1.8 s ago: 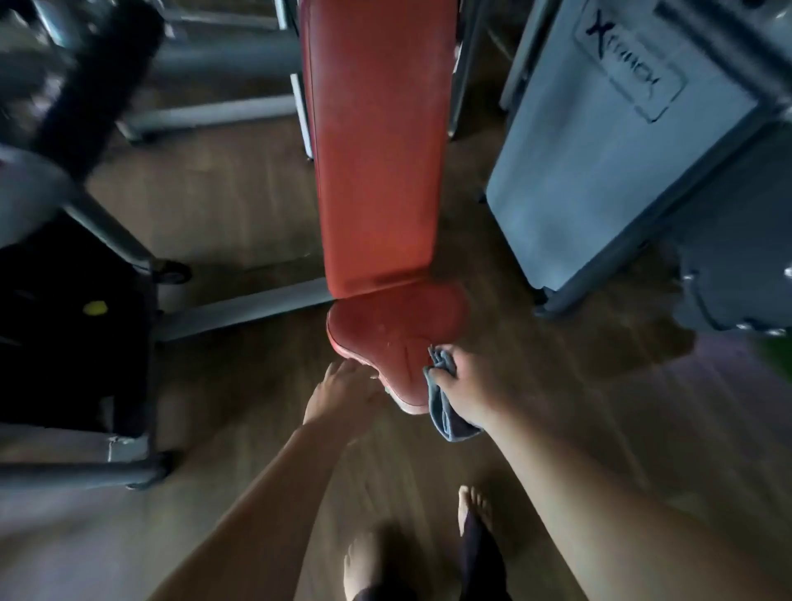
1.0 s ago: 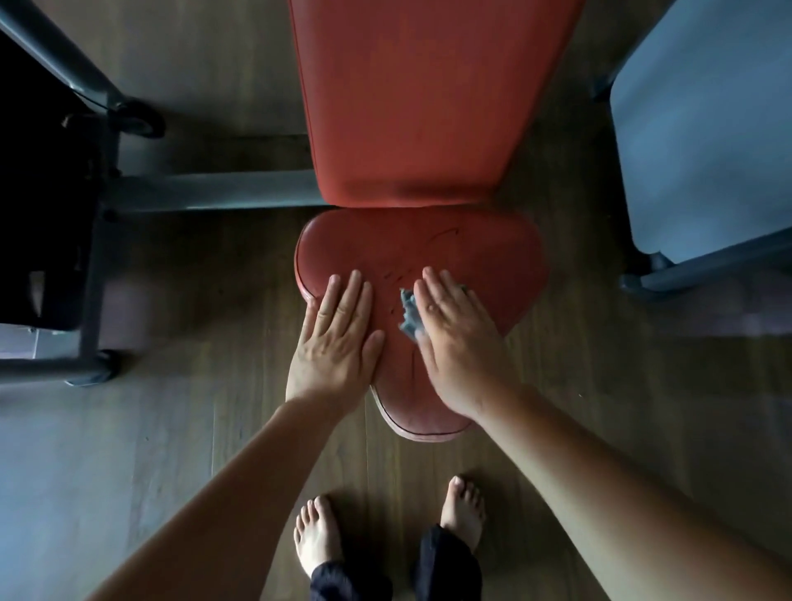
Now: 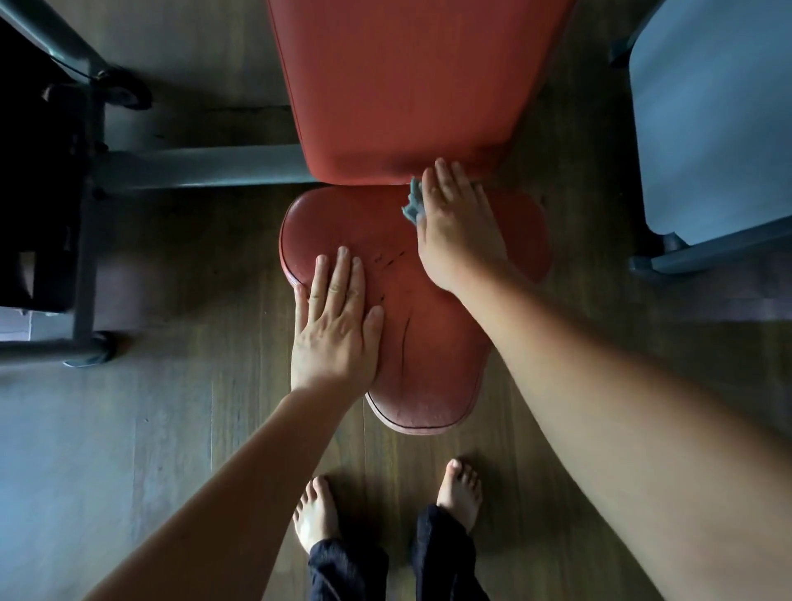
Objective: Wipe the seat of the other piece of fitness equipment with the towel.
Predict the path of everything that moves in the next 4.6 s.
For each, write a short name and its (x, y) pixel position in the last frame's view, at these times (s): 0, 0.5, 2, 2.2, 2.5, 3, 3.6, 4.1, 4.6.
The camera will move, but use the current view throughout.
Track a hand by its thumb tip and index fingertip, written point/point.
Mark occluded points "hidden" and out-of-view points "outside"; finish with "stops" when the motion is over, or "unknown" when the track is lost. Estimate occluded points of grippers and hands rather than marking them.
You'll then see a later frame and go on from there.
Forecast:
small grey towel: (416, 203) (437, 210) (350, 285) (318, 214) (316, 272) (309, 285) (310, 246) (334, 302) (361, 366)
left hand: (373, 305)/(350, 259) (373, 305)/(350, 259) (321, 297)/(280, 249) (317, 298)/(270, 255) (320, 307)/(271, 266) (324, 313)/(276, 273) (336, 333)/(288, 286) (349, 365)/(317, 314) (350, 376)/(327, 323)
right hand: (426, 214)/(435, 171) (450, 228)/(462, 181) (361, 302)/(352, 251) (329, 222)/(327, 180) (332, 286)/(317, 239) (324, 293)/(307, 248) (323, 258)/(315, 208) (347, 313)/(347, 259) (370, 390)/(374, 328)

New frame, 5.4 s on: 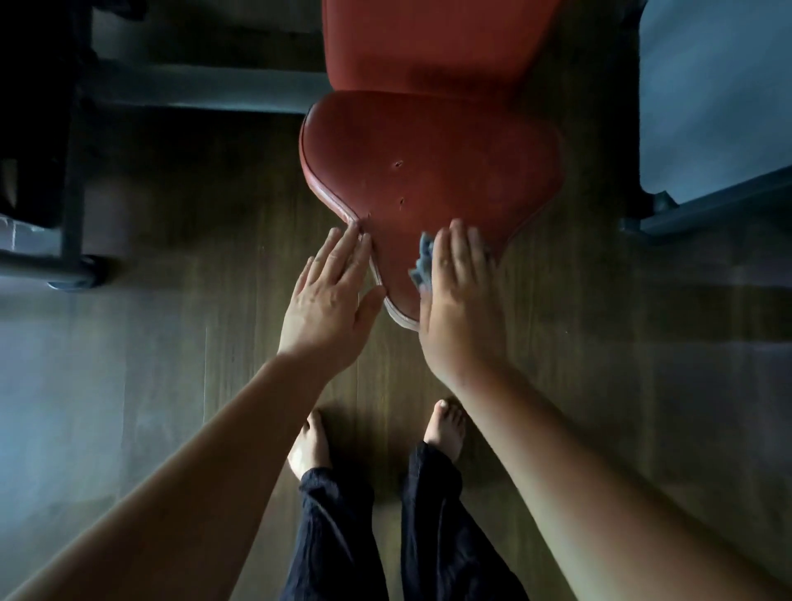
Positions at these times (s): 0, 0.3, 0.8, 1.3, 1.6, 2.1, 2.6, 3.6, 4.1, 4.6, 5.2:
small grey towel: (423, 263) (443, 186) (429, 204) (429, 205) (430, 205) (457, 215) (518, 279) (487, 275) (547, 201) (515, 233) (501, 267)
left hand: (379, 285)/(359, 232) (382, 277)/(360, 226) (384, 272)/(362, 222) (391, 275)/(374, 222) (391, 276)/(375, 224) (424, 251)/(409, 206) (484, 259)/(471, 194) (488, 258)/(474, 190) (486, 255)/(476, 189) (486, 257)/(476, 190) (483, 251)/(476, 191)
right hand: (430, 279)/(448, 234) (448, 203)/(471, 160) (418, 222)/(445, 172) (419, 221)/(447, 172) (419, 216)/(436, 196) (450, 225)/(445, 210) (532, 265)/(533, 246) (500, 277)/(514, 246) (553, 211)/(578, 199) (523, 241)/(547, 220) (507, 274)/(519, 243)

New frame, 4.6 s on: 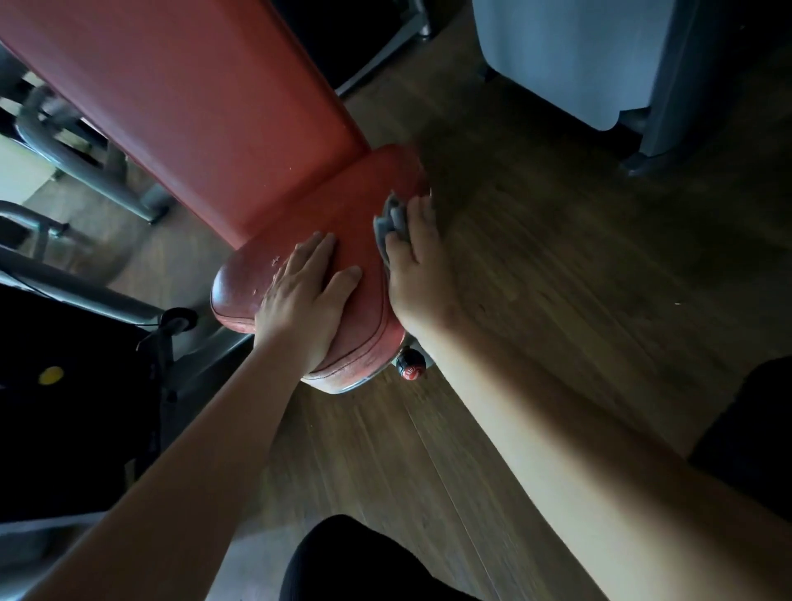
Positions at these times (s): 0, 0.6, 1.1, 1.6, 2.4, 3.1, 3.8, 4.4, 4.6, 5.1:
small grey towel: (391, 227) (392, 262) (397, 276) (391, 302) (385, 307) (399, 298) (272, 294) (262, 397) (268, 396) (276, 375)
left hand: (353, 261)/(333, 224) (355, 260)/(332, 224) (353, 257)/(328, 225) (349, 257)/(330, 226) (349, 258)/(329, 226) (350, 262)/(331, 236) (293, 296)/(297, 272) (250, 397)/(260, 389) (263, 394)/(260, 379) (288, 380)/(268, 359)
right hand: (394, 225)/(418, 195) (385, 259)/(401, 231) (396, 278)/(431, 247) (376, 310)/(387, 272) (375, 311)/(382, 274) (394, 277)/(385, 255) (285, 210)/(247, 254) (306, 326)/(285, 316) (306, 342)/(277, 329) (307, 335)/(273, 331)

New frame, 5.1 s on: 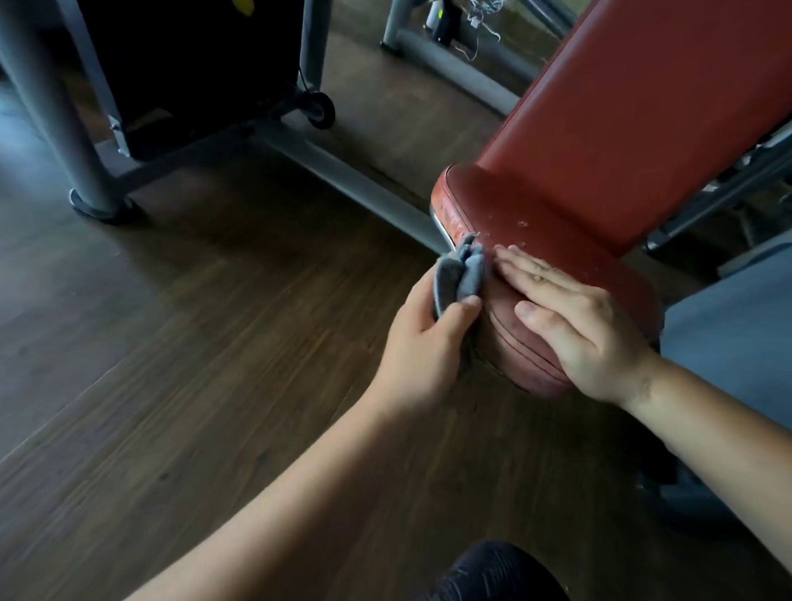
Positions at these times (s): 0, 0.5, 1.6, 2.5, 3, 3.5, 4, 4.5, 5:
small grey towel: (459, 283) (447, 250) (472, 274) hidden hidden (475, 277) (467, 289) (473, 303) (456, 226)
left hand: (466, 299)/(469, 268) (441, 234)/(459, 232) (479, 291)/(486, 265) unknown

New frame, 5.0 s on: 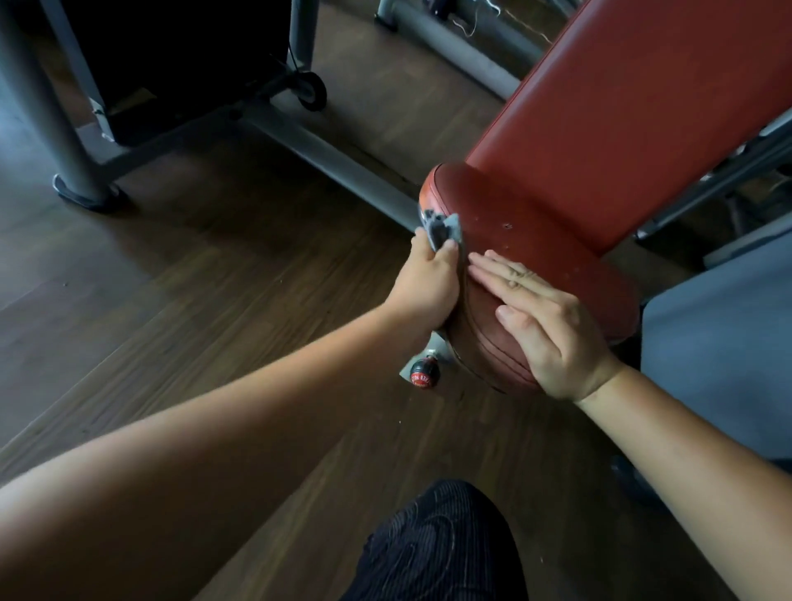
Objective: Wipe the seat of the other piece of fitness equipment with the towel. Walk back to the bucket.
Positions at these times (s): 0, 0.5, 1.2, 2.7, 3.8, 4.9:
small grey towel: (441, 232) (429, 257) hidden hidden hidden hidden
left hand: (455, 239)/(456, 226) (437, 239)/(444, 243) unknown

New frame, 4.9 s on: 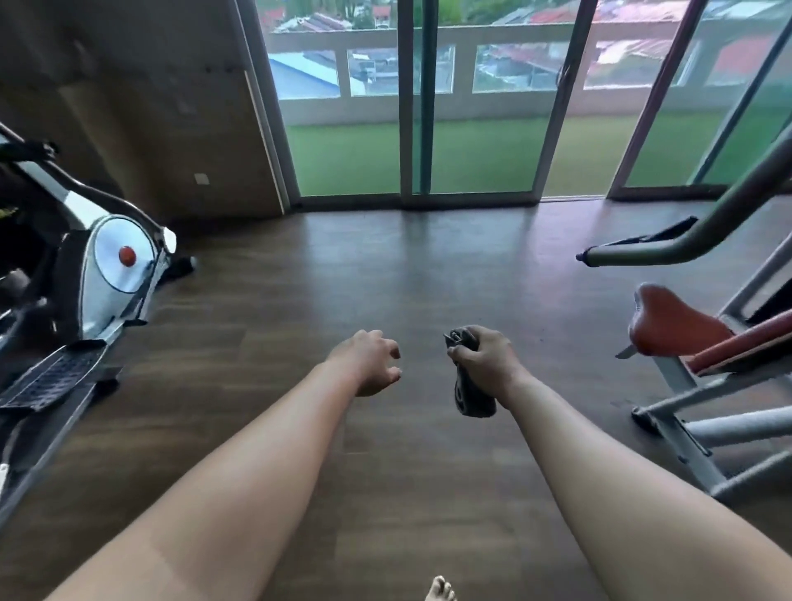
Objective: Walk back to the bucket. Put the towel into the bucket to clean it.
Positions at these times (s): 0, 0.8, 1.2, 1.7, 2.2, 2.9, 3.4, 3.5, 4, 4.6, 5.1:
small grey towel: (469, 375) (495, 187) (555, 154) (610, 129) (688, 116) outside outside outside outside outside outside
left hand: (401, 370)/(398, 356) (462, 183)/(461, 183) (529, 152)/(529, 152) (590, 128)/(592, 130) (671, 114)/(674, 116) (790, 124)/outside outside outside outside outside outside
right hand: (451, 354)/(451, 348) (490, 174)/(491, 175) (550, 142)/(552, 143) (610, 119)/(614, 120) (690, 107)/(694, 109) outside outside outside outside outside outside

